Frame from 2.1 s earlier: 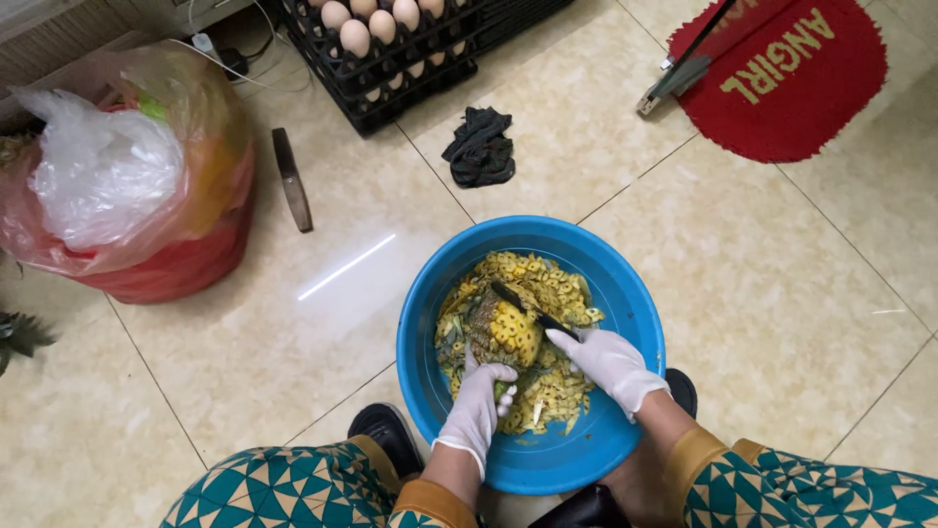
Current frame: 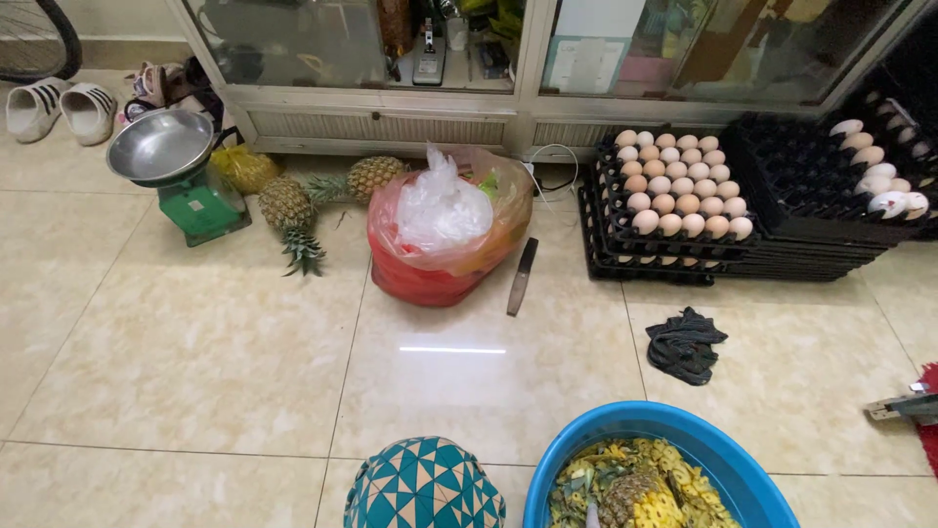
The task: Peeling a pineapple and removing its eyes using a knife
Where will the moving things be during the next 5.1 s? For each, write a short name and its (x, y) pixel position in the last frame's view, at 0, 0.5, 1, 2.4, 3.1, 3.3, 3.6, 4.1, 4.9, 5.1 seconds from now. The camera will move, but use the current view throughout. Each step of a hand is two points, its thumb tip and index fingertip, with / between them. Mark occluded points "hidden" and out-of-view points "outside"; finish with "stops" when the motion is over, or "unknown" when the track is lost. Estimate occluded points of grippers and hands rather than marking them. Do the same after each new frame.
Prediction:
partly peeled pineapple: hidden hidden (640, 510) (641, 512) (650, 513) (649, 510) (643, 501) (665, 520) (663, 511) (668, 508)

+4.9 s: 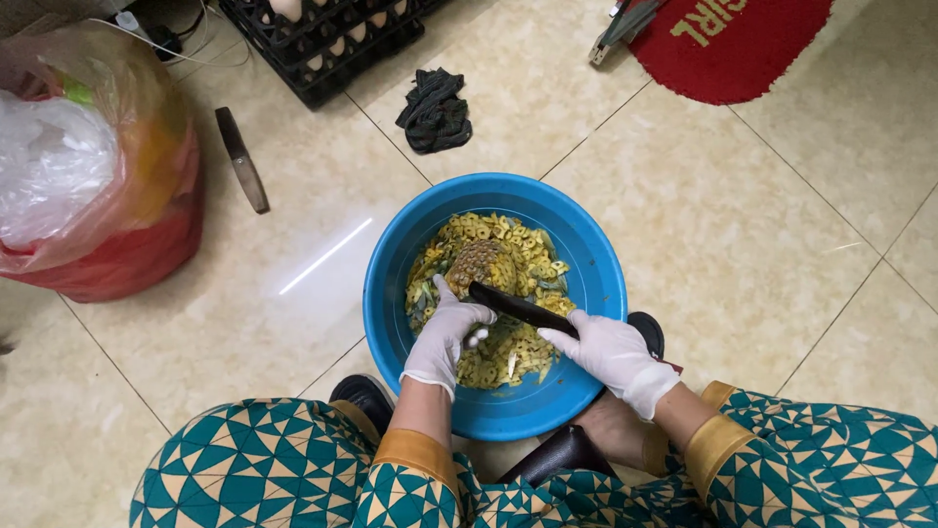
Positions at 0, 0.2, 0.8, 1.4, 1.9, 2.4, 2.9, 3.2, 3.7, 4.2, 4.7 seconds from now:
partly peeled pineapple: (482, 274) (484, 269) (482, 281) (479, 290) (477, 288) (476, 287) (476, 280) (478, 286) (474, 294) (473, 292) (470, 283)
long knife with reddish-brown handle: (553, 321) (548, 311) (529, 293) (527, 281) (521, 278) (519, 268) (544, 332) (524, 302) (521, 284) (514, 276) (514, 264)
left hand: (495, 324)/(440, 284) (493, 325)/(438, 287) (493, 329)/(439, 293) (491, 337)/(442, 295) (483, 346)/(440, 297) (480, 348)/(436, 299) (489, 330)/(439, 304) (491, 332)/(441, 307) (489, 336)/(441, 309) (484, 342)/(437, 312) (476, 340)/(435, 310)
right hand: (543, 333)/(569, 327) (536, 324)/(568, 321) (516, 295)/(547, 308) (520, 285)/(545, 312) (517, 273)/(537, 318) (523, 269)/(530, 314) (536, 344)/(564, 339) (513, 308)/(543, 312) (507, 291)/(536, 307) (508, 277)/(527, 317) (517, 264)/(520, 310)

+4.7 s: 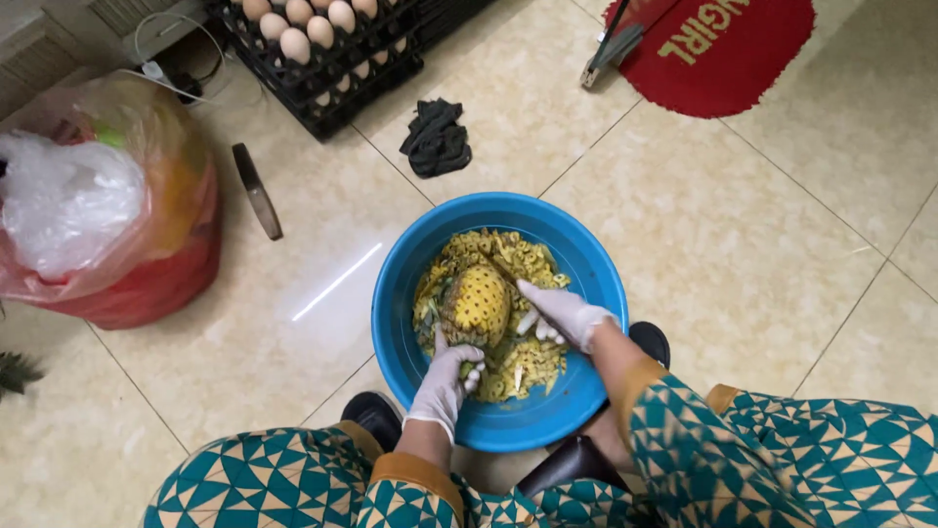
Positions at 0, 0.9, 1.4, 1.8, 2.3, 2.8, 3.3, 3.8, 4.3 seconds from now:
long knife with reddish-brown handle: (517, 285) (548, 346) (520, 296) (545, 338) (520, 292) (524, 297) (520, 298) (518, 299) (559, 326)
left hand: (484, 361)/(444, 333) (492, 344)/(441, 302) (485, 345)/(441, 301) (483, 348)/(443, 299) (484, 347)/(443, 300) (483, 348)/(444, 300) (483, 353)/(445, 303) (483, 369)/(445, 310) (482, 348)/(447, 332)
right hand: (520, 285)/(525, 329) (537, 355)/(563, 351) (501, 307)/(533, 327) (532, 343)/(555, 360) (506, 298)/(535, 321) (511, 303)/(541, 329) (517, 299)/(541, 337) (514, 300)/(534, 347) (546, 297)/(536, 348)

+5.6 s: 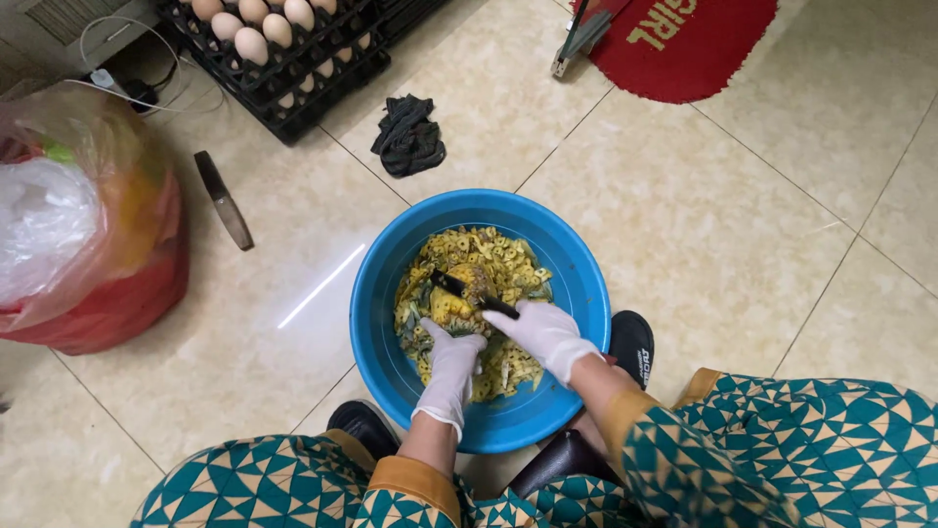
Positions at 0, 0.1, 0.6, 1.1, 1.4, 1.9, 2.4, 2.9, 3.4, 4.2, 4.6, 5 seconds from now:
partly peeled pineapple: (459, 298) (458, 299) (461, 309) (461, 312) (459, 317) (463, 300) (463, 301) (462, 301) (459, 311) (459, 319) (458, 307) (459, 300)
long knife with reddish-brown handle: (498, 307) (489, 296) (495, 292) (494, 294) (491, 283) (528, 339) (509, 320) (505, 308) (499, 296) (503, 301) (534, 299) (524, 336)
left hand: (484, 344)/(428, 324) (483, 344)/(429, 324) (477, 352)/(430, 328) (473, 361)/(418, 329) (467, 369)/(418, 332) (477, 339)/(430, 333) (481, 340)/(432, 336) (480, 344)/(431, 338) (477, 353)/(429, 340) (462, 369)/(427, 337) (458, 360)/(428, 333) (465, 343)/(434, 341)
right hand: (484, 309)/(517, 320) (479, 298)/(512, 316) (484, 298)/(517, 319) (492, 294)/(517, 327) (494, 278)/(500, 333) (522, 350)/(546, 355) (496, 327)/(528, 329) (494, 312)/(523, 325) (495, 299)/(521, 317) (504, 297)/(529, 337) (522, 285)/(521, 342) (514, 342)/(543, 348)

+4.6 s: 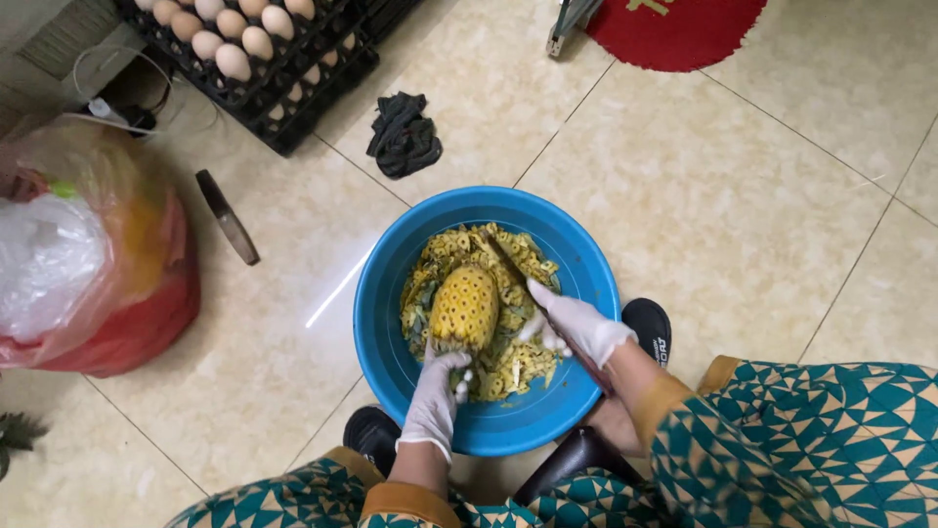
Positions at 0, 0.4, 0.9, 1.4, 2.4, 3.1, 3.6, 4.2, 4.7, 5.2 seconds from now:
long knife with reddish-brown handle: (536, 301) (529, 339) (524, 292) (537, 344) (505, 300) (495, 278) (520, 300) (493, 278) (520, 307) (500, 280)
left hand: (468, 364)/(437, 336) (474, 346)/(444, 344) (476, 344)/(454, 344) (486, 349)/(437, 328) (486, 359)/(434, 327) (480, 365)/(431, 330) stops
right hand: (523, 288)/(527, 346) (518, 347)/(551, 349) (520, 287)/(528, 330) (530, 355)/(558, 350) (490, 308)/(528, 313) (494, 281)/(521, 327) (503, 302)/(544, 312) (491, 278)/(516, 326) (513, 312)/(545, 336) (501, 285)/(519, 330)

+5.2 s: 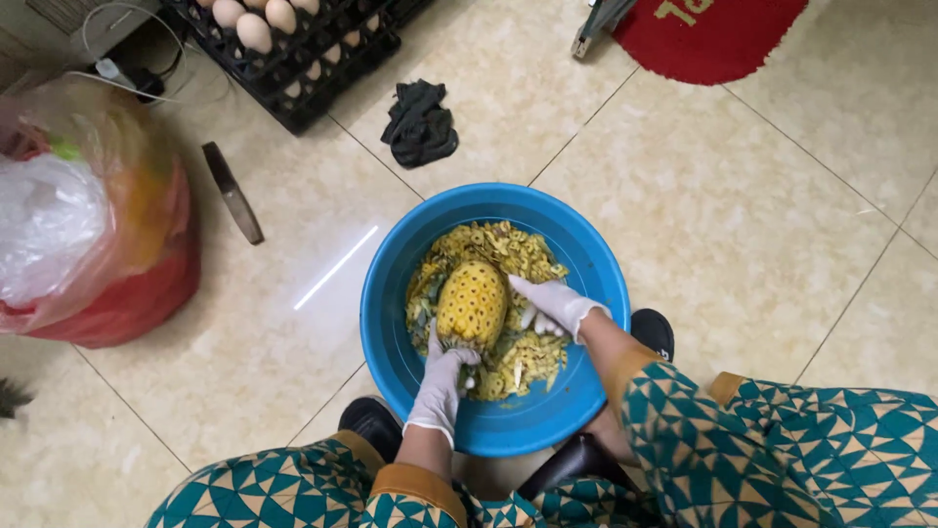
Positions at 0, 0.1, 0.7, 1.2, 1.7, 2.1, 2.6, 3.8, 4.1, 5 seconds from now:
long knife with reddish-brown handle: (511, 279) (517, 286) (518, 291) (519, 302) (542, 339) (521, 303) (517, 298) (640, 321) (721, 337) (719, 313)
left hand: (478, 362)/(439, 326) (478, 359)/(440, 324) (487, 351)/(441, 331) (488, 352)/(445, 332) (486, 344)/(446, 333) (489, 345)/(446, 340) (489, 347)/(446, 342) (492, 342)/(481, 339) stops
right hand: (513, 283)/(526, 331) (518, 288)/(530, 332) (509, 297)/(545, 312) (501, 308)/(540, 317) (530, 347)/(558, 357) (501, 303)/(538, 322) (509, 301)/(538, 326) (644, 324)/(663, 352) (718, 334)/(758, 364) (731, 333)/(693, 298)

